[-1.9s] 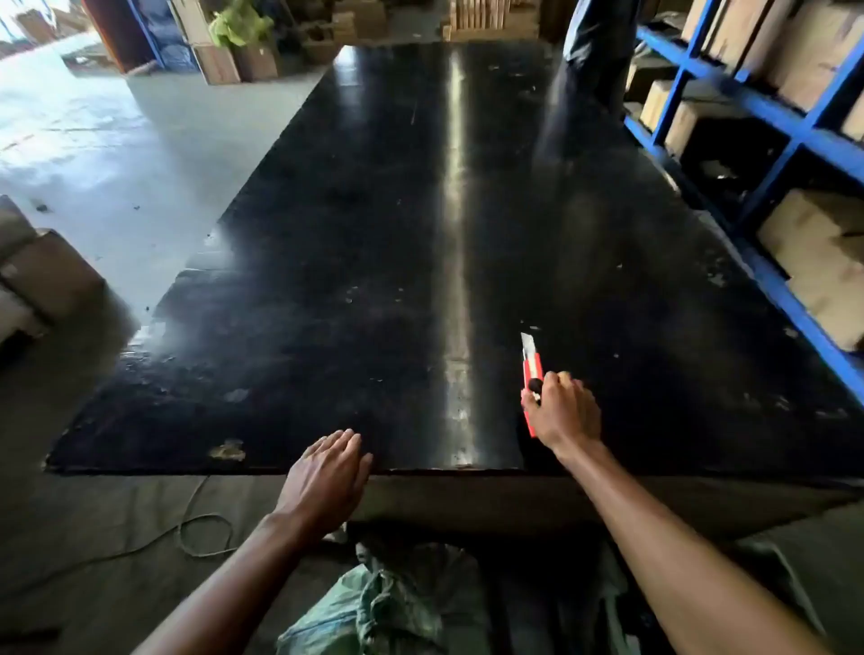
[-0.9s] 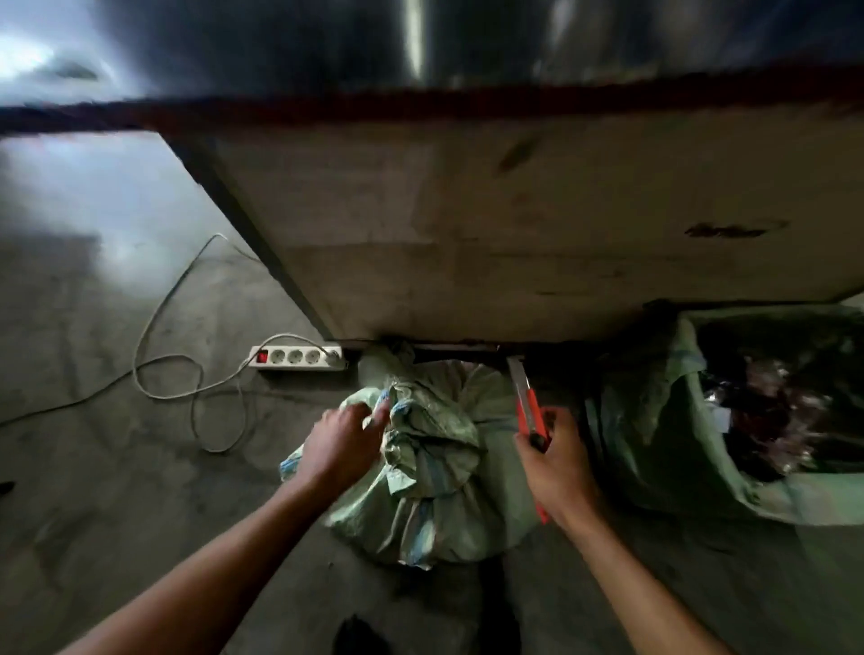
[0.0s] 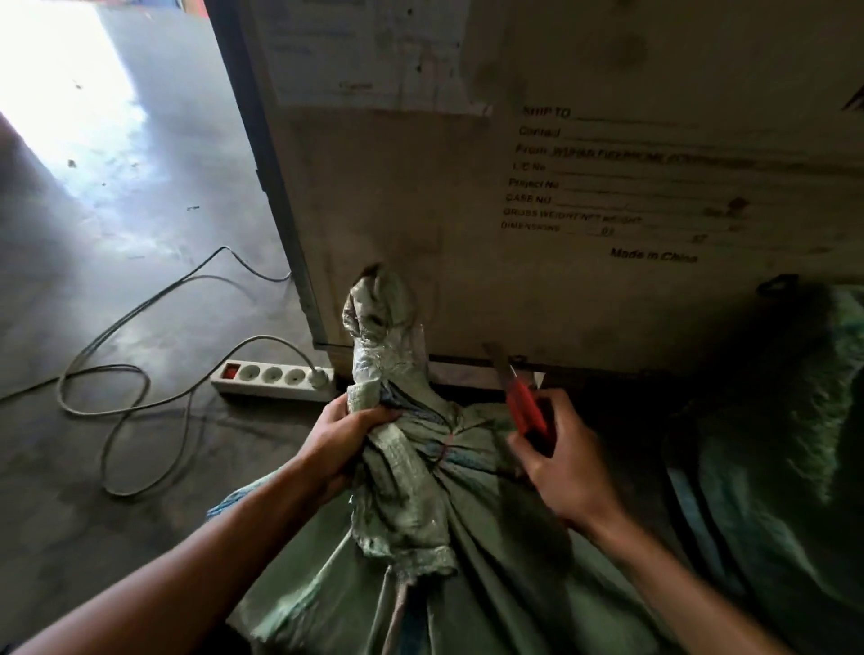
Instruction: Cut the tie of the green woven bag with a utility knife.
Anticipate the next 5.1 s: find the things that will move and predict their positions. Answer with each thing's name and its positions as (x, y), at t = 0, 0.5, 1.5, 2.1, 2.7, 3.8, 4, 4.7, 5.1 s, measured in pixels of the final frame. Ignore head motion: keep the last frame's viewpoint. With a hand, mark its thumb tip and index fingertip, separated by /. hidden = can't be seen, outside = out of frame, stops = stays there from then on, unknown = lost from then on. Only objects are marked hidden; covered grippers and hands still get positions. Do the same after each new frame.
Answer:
red utility knife: (527, 409) (506, 468) (505, 462) (492, 398) (453, 396) (439, 435) (450, 468) (485, 374) (487, 376)
green woven bag: (432, 520) (408, 555) (404, 570) (411, 568) (391, 568) (394, 571) (395, 564) (410, 563) (404, 553)
left hand: (402, 419)/(399, 402) (391, 413)/(387, 409) (387, 418)/(390, 418) (398, 432)/(393, 412) (366, 366)/(387, 383) (357, 366)/(379, 376) (353, 359)/(376, 371) (396, 419)/(402, 415) (394, 404)/(397, 400)
right hand: (504, 430)/(515, 400) (506, 492)/(493, 446) (530, 502)/(508, 444) (473, 412)/(473, 378) (445, 405)/(427, 389) (433, 439)/(442, 463) (444, 472)/(453, 492) (447, 391)/(450, 389) (451, 389)/(456, 384)

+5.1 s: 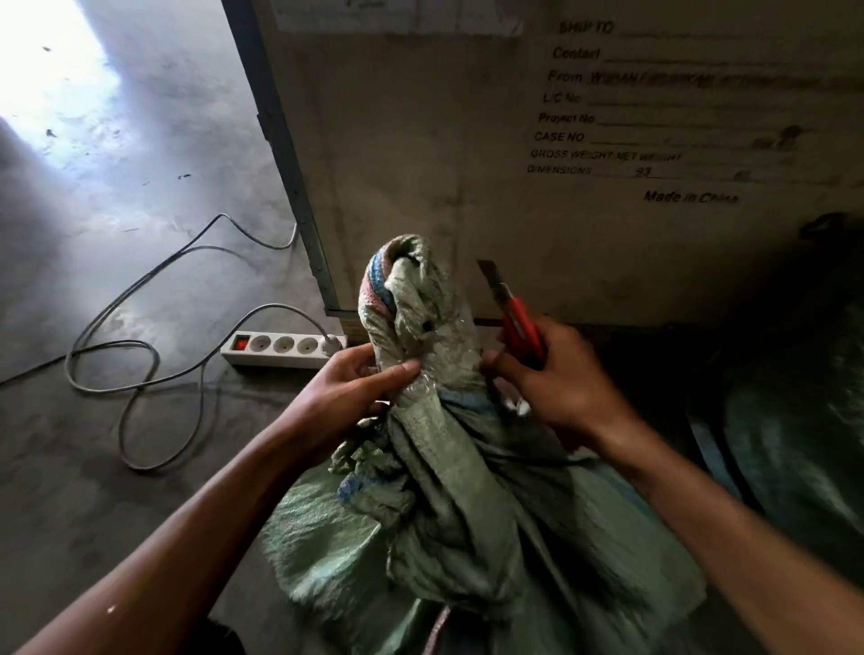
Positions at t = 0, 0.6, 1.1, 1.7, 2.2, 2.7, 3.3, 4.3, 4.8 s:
red utility knife: (524, 331) (494, 381) (500, 400) (590, 363) (569, 330) (569, 335) (552, 385) (537, 411) (561, 330)
green woven bag: (459, 513) (458, 523) (450, 523) (470, 512) (468, 518) (477, 504) (466, 499) (462, 514) (472, 502)
left hand: (428, 363)/(428, 360) (418, 372)/(424, 360) (411, 360)/(422, 352) (415, 358)/(424, 343) (423, 384)/(439, 374) (467, 399)/(466, 393) (430, 298)/(427, 305) (416, 296)/(402, 317) (464, 348)/(446, 312)
right hand: (485, 346)/(491, 341) (479, 382)/(484, 401) (504, 405)/(509, 428) (537, 356)/(546, 362) (519, 337)/(527, 337) (506, 345)/(531, 330) (535, 382)/(545, 405) (546, 418)/(554, 445) (493, 347)/(510, 336)

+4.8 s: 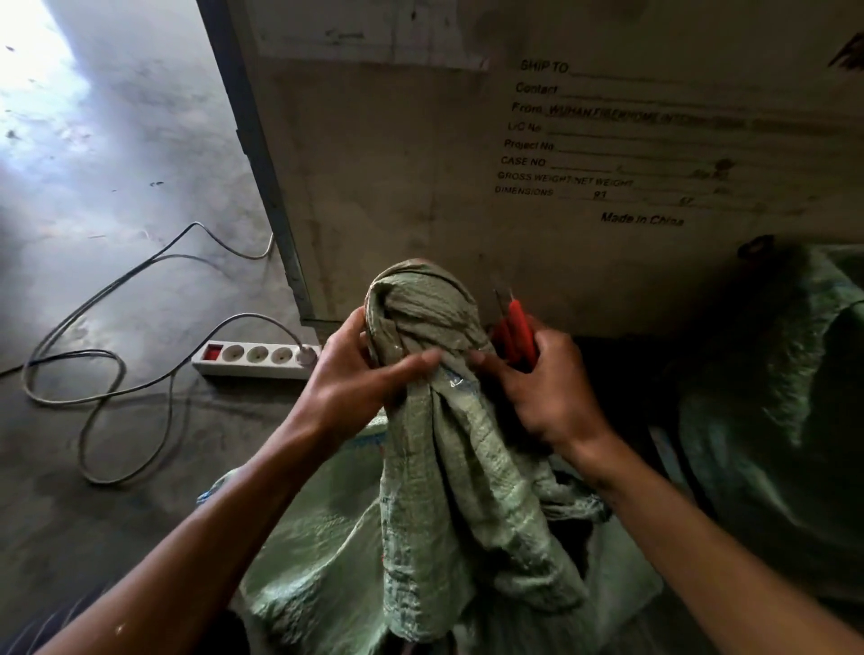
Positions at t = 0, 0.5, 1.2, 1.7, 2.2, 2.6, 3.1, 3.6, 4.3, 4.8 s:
red utility knife: (521, 338) (495, 344) (570, 259) (518, 381) (476, 389) (497, 416) (499, 331) (511, 331) (498, 378) (472, 399)
green woven bag: (439, 500) (431, 494) (438, 489) (436, 496) (431, 501) (427, 491) (437, 484) (431, 476) (428, 488) (426, 496)
left hand: (432, 354)/(416, 321) (425, 338)/(398, 309) (422, 334)/(380, 329) (406, 333)/(383, 328) (414, 337)/(381, 328) (378, 316)/(351, 303) (410, 367)/(390, 317) (427, 329)/(402, 305) (415, 320)/(408, 309) (415, 323)/(400, 316)
right hand: (460, 354)/(475, 343) (443, 376)/(473, 352) (551, 254)/(539, 275) (495, 375)/(499, 369) (477, 390)/(480, 383) (483, 411)/(482, 407) (475, 352)/(481, 358) (459, 351)/(472, 347) (476, 377)/(485, 382) (458, 394)/(491, 422)

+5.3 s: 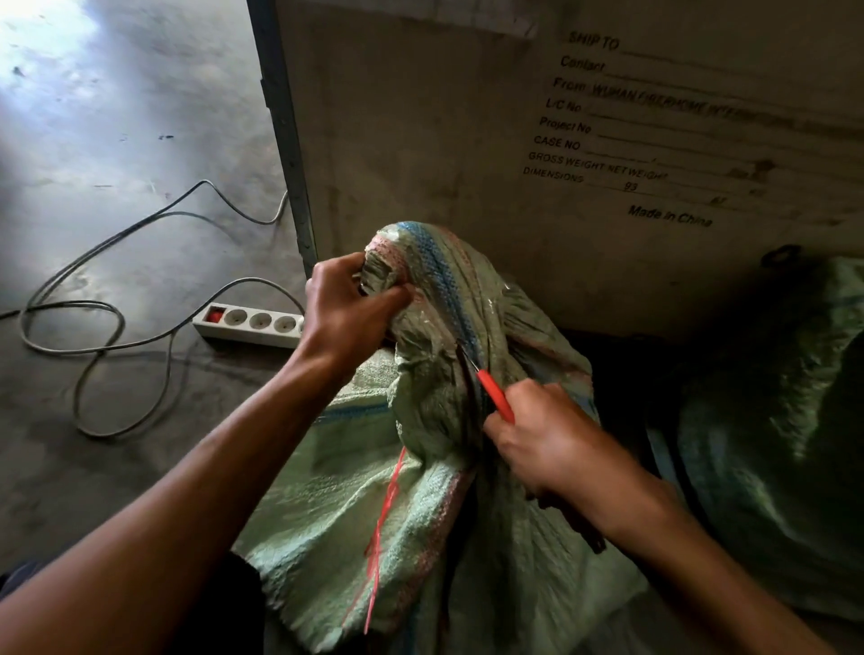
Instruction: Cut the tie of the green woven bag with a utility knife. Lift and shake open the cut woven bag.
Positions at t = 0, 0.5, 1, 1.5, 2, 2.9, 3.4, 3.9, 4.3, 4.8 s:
red utility knife: (499, 401) (579, 331) (585, 322) (672, 390) (678, 580) (791, 630) hidden hidden hidden hidden
green woven bag: (432, 466) (463, 474) (464, 473) (479, 486) (524, 519) (519, 392) (571, 315) (547, 245) (615, 148) (601, 264)
left hand: (417, 293)/(410, 283) (491, 322)/(463, 286) (478, 354)/(489, 298) (531, 359)/(517, 322) (582, 432)/(612, 384) (473, 305)/(457, 247) (522, 286)/(510, 206) outside outside (528, 146)/(501, 180)
right hand: (485, 407)/(510, 438) (512, 324)/(527, 301) (534, 332)/(545, 312) (640, 396)/(646, 392) (680, 568)/(684, 577) (677, 16)/outside outside outside outside outside

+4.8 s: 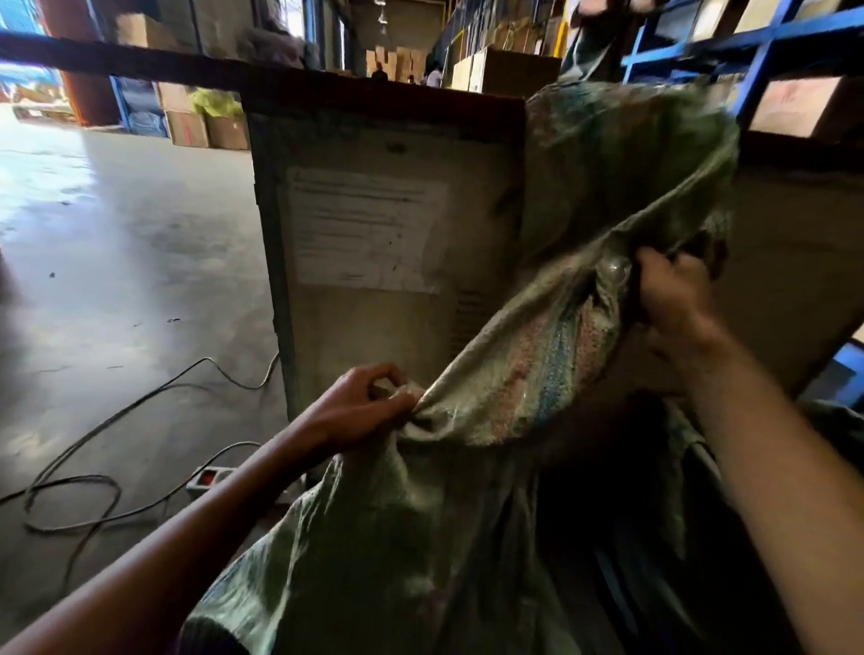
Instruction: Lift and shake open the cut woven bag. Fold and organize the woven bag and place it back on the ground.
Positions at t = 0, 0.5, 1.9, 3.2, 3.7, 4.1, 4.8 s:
green woven bag: (473, 439) (506, 375) hidden hidden hidden hidden hidden
left hand: (422, 388)/(415, 397) (418, 255)/(419, 262) unknown
right hand: (636, 244)/(629, 247) (709, 238)/(707, 241) unknown

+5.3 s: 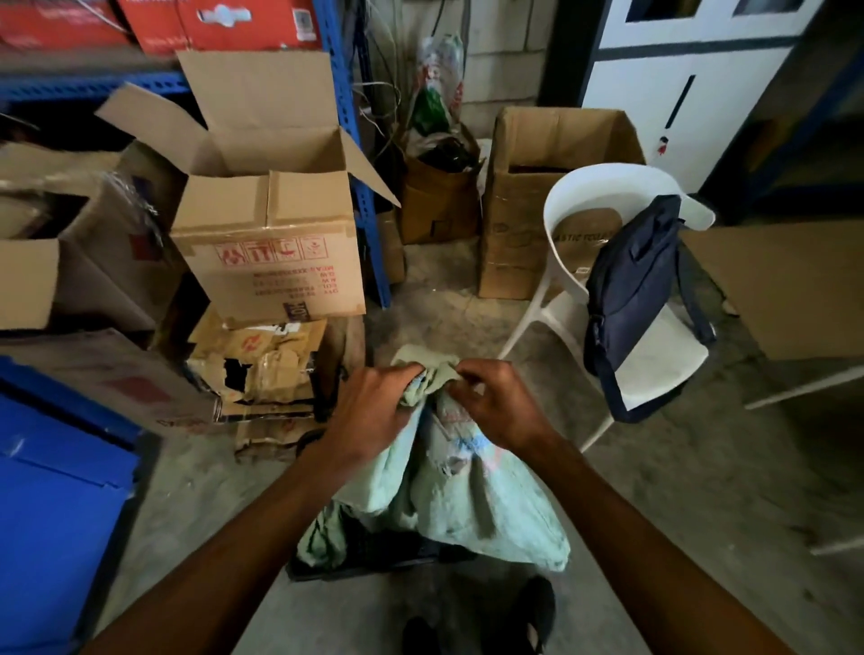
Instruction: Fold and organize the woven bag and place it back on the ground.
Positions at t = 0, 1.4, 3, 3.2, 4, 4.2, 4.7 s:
green woven bag: (439, 473) (322, 388) (248, 373) (258, 373) (293, 319) (254, 330) (221, 354)
left hand: (426, 395)/(424, 364) (119, 211)/(110, 174) (123, 144)/(122, 156) (92, 150)/(97, 169) (237, 190)/(179, 110) (136, 169)/(95, 115) (55, 148)/outside
right hand: (450, 382)/(459, 394) (346, 90)/(328, 101) (259, 179)/(285, 201) (277, 186)/(318, 223) (319, 195)/(251, 195) (264, 217)/(244, 142) (194, 253)/(195, 191)

